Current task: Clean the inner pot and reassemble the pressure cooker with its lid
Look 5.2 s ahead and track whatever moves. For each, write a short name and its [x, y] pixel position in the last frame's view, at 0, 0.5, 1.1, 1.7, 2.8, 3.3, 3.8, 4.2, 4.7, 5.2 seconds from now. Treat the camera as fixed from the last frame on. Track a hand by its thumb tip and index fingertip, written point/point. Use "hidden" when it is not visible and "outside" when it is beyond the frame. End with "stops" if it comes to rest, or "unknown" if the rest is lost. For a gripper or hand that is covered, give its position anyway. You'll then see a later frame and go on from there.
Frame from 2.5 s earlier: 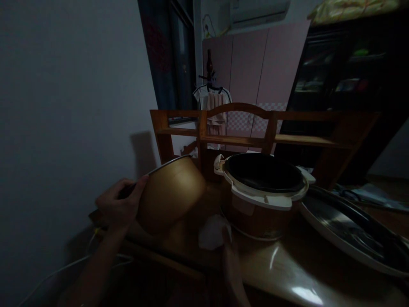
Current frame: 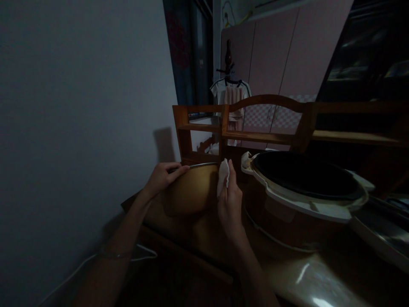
white wipe: [223, 177] [215, 170] [217, 175] [197, 176] hidden [226, 187] [226, 182] [226, 177] [217, 174] [208, 179]
left hand: [188, 168]/[182, 177] [190, 166]/[183, 175] [192, 168]/[185, 178] [194, 166]/[187, 175] [185, 163]/[186, 167] [188, 164]/[188, 169] [191, 165]/[189, 172] [194, 165]/[192, 172] [199, 162]/[196, 168] [197, 161]/[194, 167]
right hand: [230, 180]/[233, 160] [215, 180]/[216, 164] [215, 183]/[213, 170] [193, 203]/[187, 180] unknown

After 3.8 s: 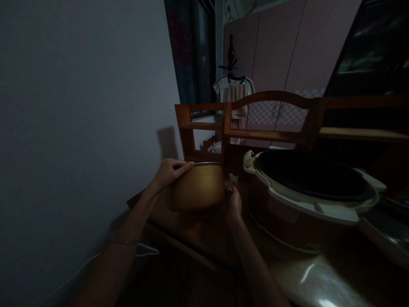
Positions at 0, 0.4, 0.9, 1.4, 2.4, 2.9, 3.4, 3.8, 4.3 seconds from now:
white wipe: [228, 181] [228, 177] [218, 174] [209, 178] [232, 204] [233, 195] [233, 186] [228, 183] [228, 177]
left hand: [193, 165]/[191, 171] [196, 164]/[194, 171] [201, 161]/[198, 167] [199, 160]/[196, 166] [198, 160]/[195, 165] [198, 162]/[194, 170] [199, 165]/[193, 175] stops

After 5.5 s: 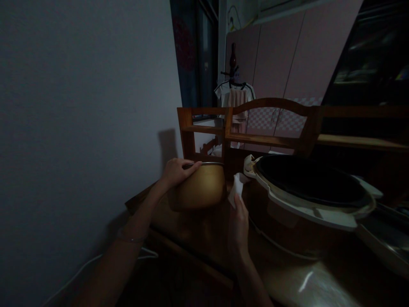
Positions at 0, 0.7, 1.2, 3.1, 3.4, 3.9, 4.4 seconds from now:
gold inner pot with black interior: [197, 186] [197, 186] [198, 188] [199, 186] [199, 185] [199, 184] [199, 199]
white wipe: [237, 188] [223, 180] [223, 178] hidden [214, 182] [203, 197] [226, 212]
left hand: [201, 164]/[196, 171] [202, 164]/[199, 169] [206, 166]/[203, 169] [205, 164]/[201, 169] [208, 162]/[204, 164] [208, 161]/[204, 163] [204, 179]/[198, 185]
right hand: [236, 197]/[233, 190] [225, 195]/[221, 187] [221, 194]/[223, 178] unknown

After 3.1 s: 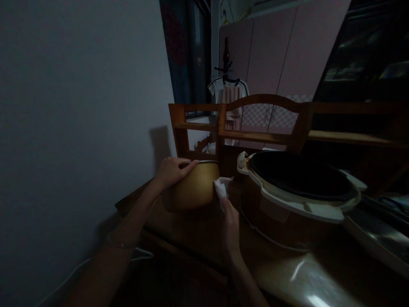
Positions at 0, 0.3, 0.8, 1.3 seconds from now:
gold inner pot with black interior: [192, 185] [192, 183] [192, 183] [192, 198]
white wipe: hidden [206, 180] [195, 196] [218, 210]
left hand: [197, 163]/[194, 167] [201, 160]/[197, 163] [200, 159]/[197, 161] [196, 178]/[191, 183]

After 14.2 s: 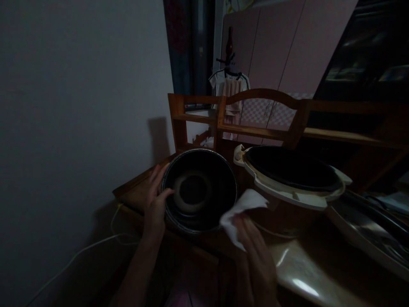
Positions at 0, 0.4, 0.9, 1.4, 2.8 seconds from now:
gold inner pot with black interior: [199, 191] [199, 195] [202, 201] [202, 200] [206, 203]
white wipe: [242, 214] [206, 224] [203, 232] stops
left hand: [175, 188]/[168, 166] [174, 195]/[164, 173] [175, 196]/[166, 177] [141, 206]/[146, 198] [176, 196]/[170, 179]
right hand: [233, 246]/[230, 222] [210, 233]/[207, 243] [201, 250]/[194, 233] [199, 251]/[193, 233] [197, 250]/[189, 237]

